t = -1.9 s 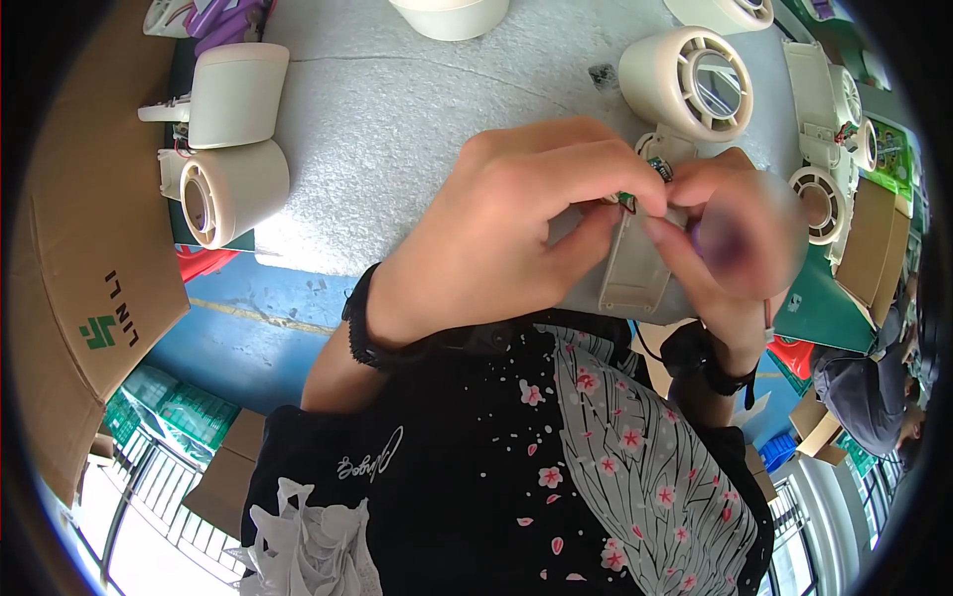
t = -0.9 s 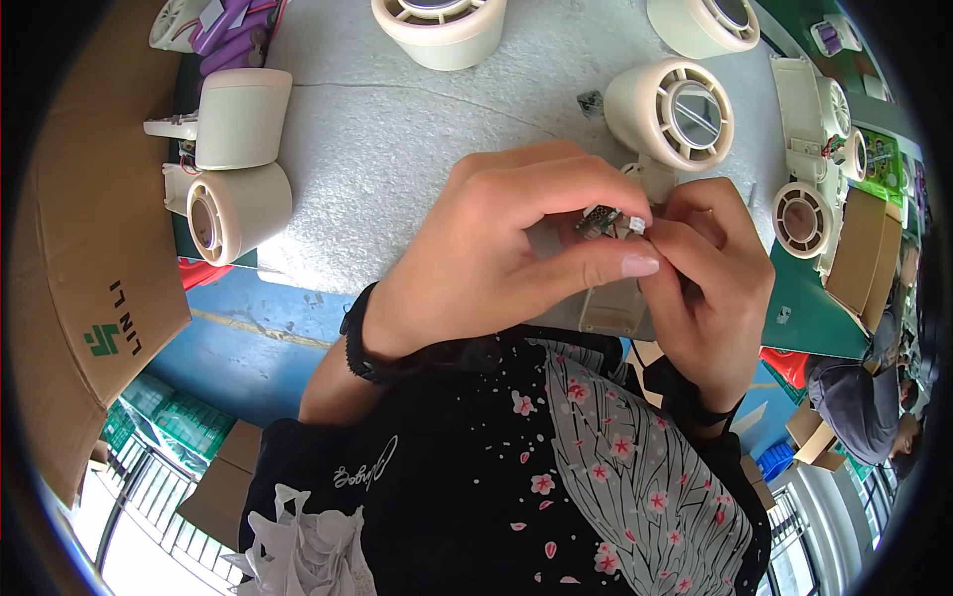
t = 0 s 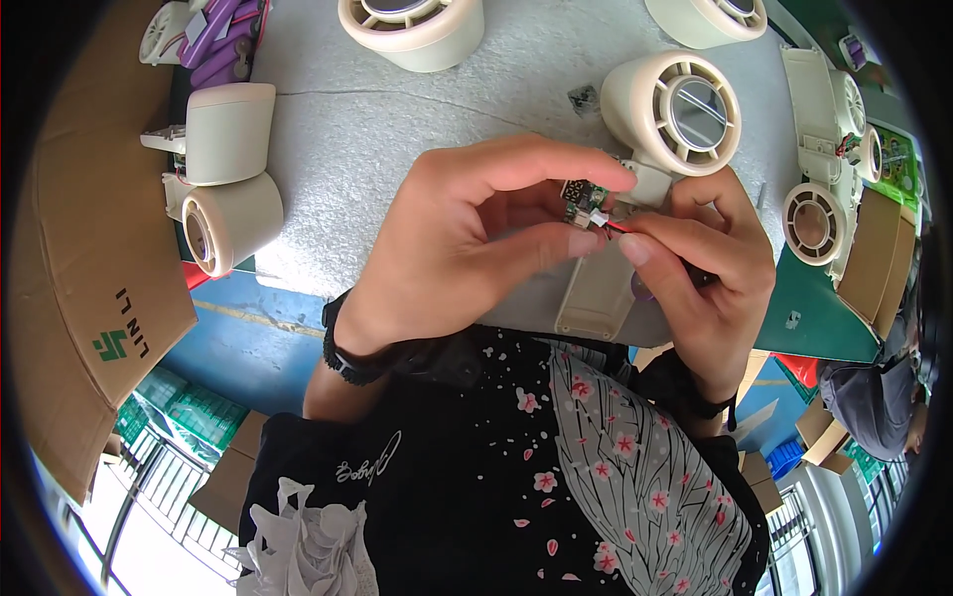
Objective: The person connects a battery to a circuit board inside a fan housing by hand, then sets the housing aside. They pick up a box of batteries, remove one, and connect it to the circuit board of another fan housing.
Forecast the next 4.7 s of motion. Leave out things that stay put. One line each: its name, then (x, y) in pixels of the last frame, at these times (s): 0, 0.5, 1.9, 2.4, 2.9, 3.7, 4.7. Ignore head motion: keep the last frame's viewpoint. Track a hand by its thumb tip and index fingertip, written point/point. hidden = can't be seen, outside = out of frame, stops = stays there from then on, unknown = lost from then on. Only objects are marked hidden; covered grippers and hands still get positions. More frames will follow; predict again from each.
purple battery pack with red lead: (643, 285) (645, 285) hidden (647, 303) (652, 292) (690, 282) (696, 295)
small green circuit board: (585, 200) (596, 189) (628, 201) (635, 220) (652, 209) (648, 236) (643, 229)
left hand: (576, 253)/(611, 179) (584, 238)/(608, 163) (573, 230)/(643, 170) (579, 242)/(642, 187) (578, 223)/(628, 182) (578, 249)/(631, 222) (597, 252)/(640, 203)
right hand: (619, 243)/(627, 219) (621, 243)/(628, 220) (628, 251)/(627, 220) (634, 245)/(663, 196) (625, 231)/(668, 187) (627, 263)/(649, 191) (650, 243)/(668, 212)

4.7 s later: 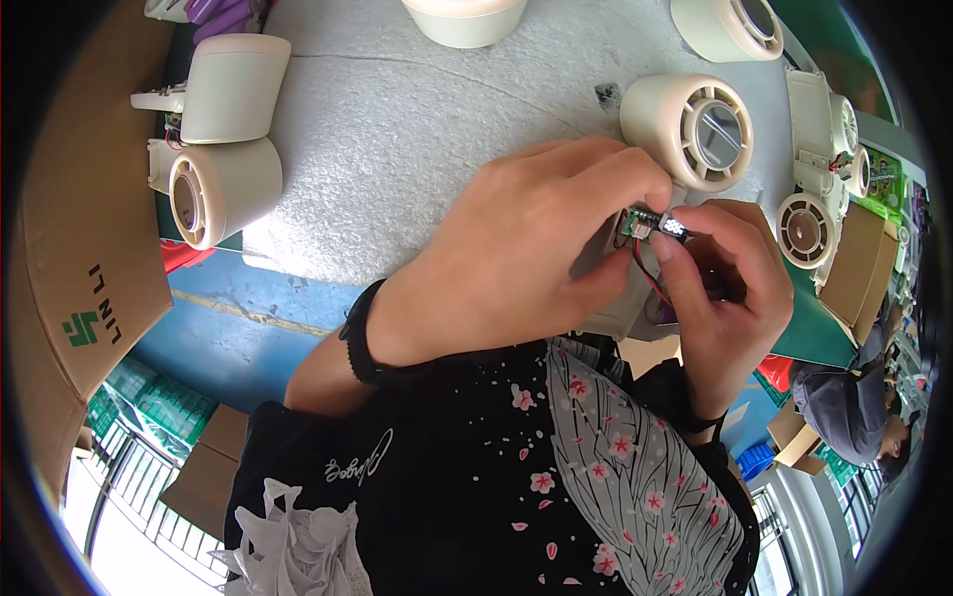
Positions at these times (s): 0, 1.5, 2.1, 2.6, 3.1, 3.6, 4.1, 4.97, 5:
cream handheld fan housing: (679, 161) (681, 160) (677, 168) (674, 165) (649, 182) (653, 176) (637, 171) (650, 169) (651, 166)
purple battery pack with red lead: (700, 291) (702, 289) (687, 294) (682, 279) (667, 276) (668, 274) (651, 271) (667, 277) (666, 276)
small green circuit board: (652, 225) (653, 222) (652, 228) (650, 232) (637, 237) (643, 236) (632, 231) (644, 229) (645, 227)
left hand: (605, 245)/(654, 199) (610, 241)/(643, 195) (624, 239)/(663, 223) (607, 234)/(665, 223) (581, 237)/(642, 224) (586, 239)/(648, 220) (580, 237)/(640, 221) (577, 229)/(638, 209) (581, 228)/(644, 209)
right hand: (657, 239)/(678, 210) (664, 234)/(679, 202) (656, 237)/(690, 225) (701, 294)/(719, 278) (682, 313)/(689, 297) (683, 312)/(693, 301) (678, 308)/(687, 296) (665, 311)/(684, 258) (660, 309)/(678, 253)

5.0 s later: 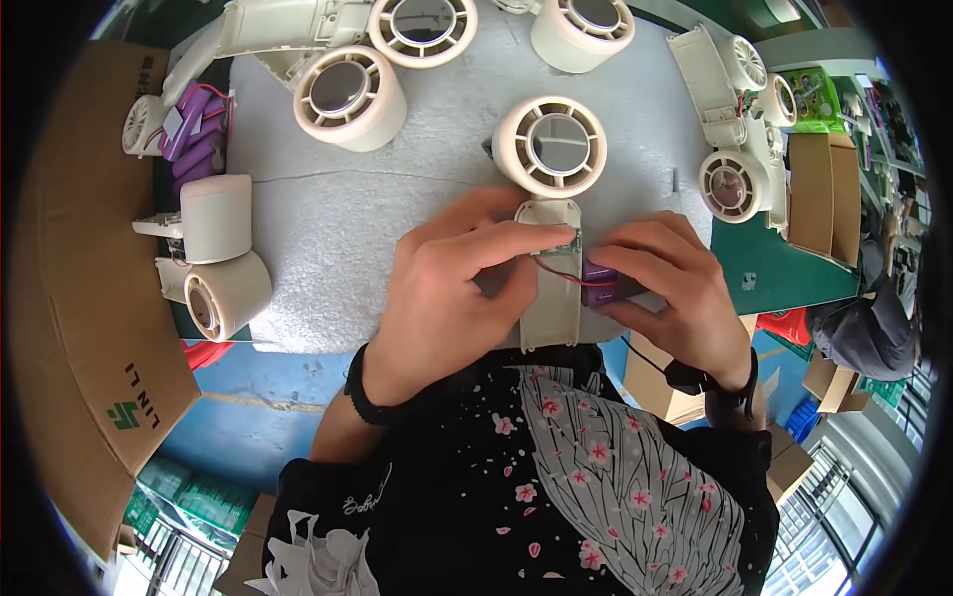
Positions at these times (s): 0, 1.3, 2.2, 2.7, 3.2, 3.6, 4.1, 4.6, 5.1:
cream handheld fan housing: (551, 189) (556, 181) (564, 195) (569, 206) (558, 196) (624, 158) outside outside outside
purple battery pack with red lead: (603, 279) (588, 336) (565, 317) (554, 315) (559, 309) (674, 273) (693, 192) (703, 94) outside
cream handheld fan housing: (557, 19) (557, 19) (557, 19) (557, 19) (557, 19) (557, 19) (557, 19) (550, 14) (575, 36)
left hand: (509, 263)/(552, 229) (532, 272)/(562, 229) (537, 286)/(566, 235) (535, 301)/(562, 231) (554, 300)/(572, 234) (579, 304)/(588, 235) (540, 265)/(546, 234) (551, 268)/(554, 241) (539, 257)/(538, 206)
right hand: (611, 309)/(603, 255) (599, 392)/(574, 280) (572, 356)/(575, 310) (561, 344)/(548, 268) (550, 351)/(559, 257) (643, 313)/(663, 210) outside outside (669, 180)/(635, 189)

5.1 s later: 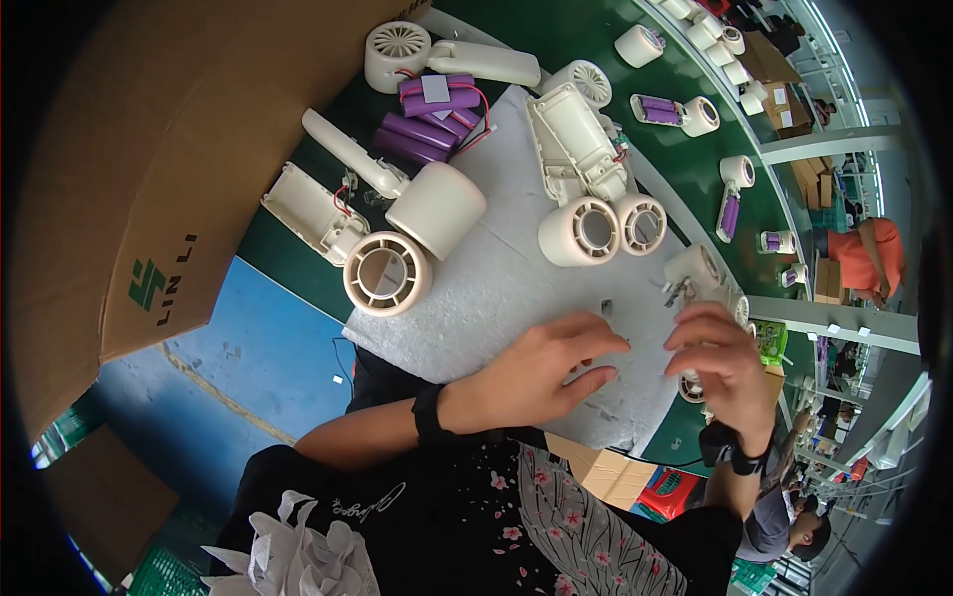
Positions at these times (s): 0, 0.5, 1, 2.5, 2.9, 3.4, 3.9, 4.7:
cream handheld fan housing: (691, 280) (608, 388) (637, 339) stops
purple battery pack with red lead: (438, 94) (438, 94) (436, 85) (638, 394) (639, 395) (636, 397) (636, 404) (627, 408)
left hand: (609, 380)/(623, 353) (597, 375)/(620, 344) (609, 372)/(615, 351) (576, 383)/(596, 364) (582, 385)/(603, 364) (579, 386)/(603, 366) (585, 387)/(600, 365) (575, 396)/(608, 374)
right hand: (688, 369)/(675, 367) (606, 350)/(579, 327) (489, 90)/(474, 52) (649, 361)/(668, 340) (663, 374)/(680, 352) (642, 374)/(680, 354) (602, 389)/(621, 380) (600, 388)/(612, 382)

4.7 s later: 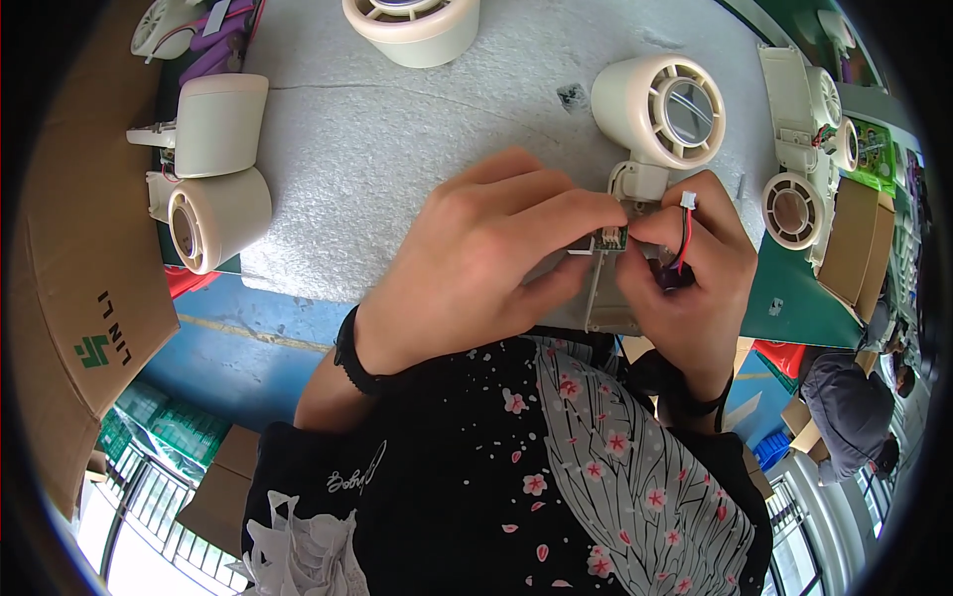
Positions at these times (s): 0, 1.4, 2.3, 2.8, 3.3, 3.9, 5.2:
cream handheld fan housing: (649, 156) (647, 130) (655, 116) (653, 112) (649, 115) (646, 149) (644, 154)
purple battery pack with red lead: (673, 271) (681, 267) (699, 250) (702, 254) (709, 245) (716, 234) (683, 284)
small green circuit board: (605, 240) (620, 227) (639, 213) (644, 205) (634, 207) hidden (621, 233)
left hand: (578, 263)/(615, 218) (598, 238)/(660, 149) (597, 231)/(670, 162) (598, 226)/(669, 163) (610, 235)/(675, 167) (616, 223)/(665, 202) (650, 237)/(656, 213)
right hand: (623, 240)/(636, 230) (634, 237)/(642, 213) (654, 227)/(666, 204) (654, 215)/(687, 213) (653, 218)/(670, 207) (661, 213)/(689, 189) (651, 249)/(659, 234)

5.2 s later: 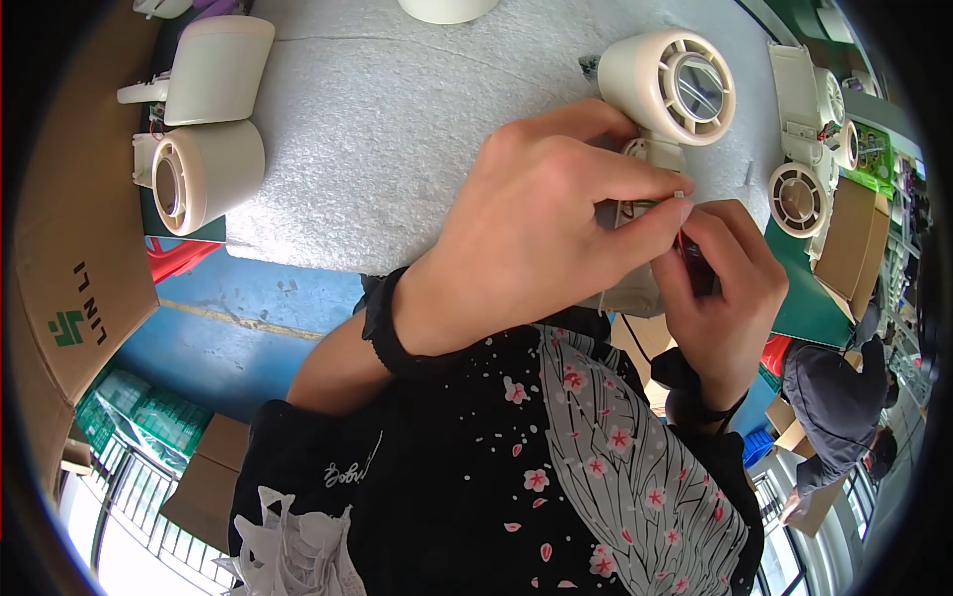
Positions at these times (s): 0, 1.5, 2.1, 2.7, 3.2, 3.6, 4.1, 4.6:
purple battery pack with red lead: (695, 265) hidden hidden (678, 279) (719, 242) (715, 237) (714, 234) (694, 256)
small green circuit board: (637, 209) hidden hidden hidden hidden hidden hidden (669, 200)
left hand: (667, 213)/(672, 190) (631, 221)/(689, 190) (639, 228)/(684, 192) (635, 231)/(688, 189) (628, 236)/(680, 186) (627, 239)/(686, 184) (622, 232)/(681, 183) (616, 211)/(684, 186)
right hand: (663, 228)/(673, 214) (654, 238)/(661, 224) (660, 241)/(666, 230) (671, 220)/(683, 199) (681, 210)/(690, 154) (673, 222)/(679, 157) (671, 214)/(677, 158) (712, 278)/(727, 256)

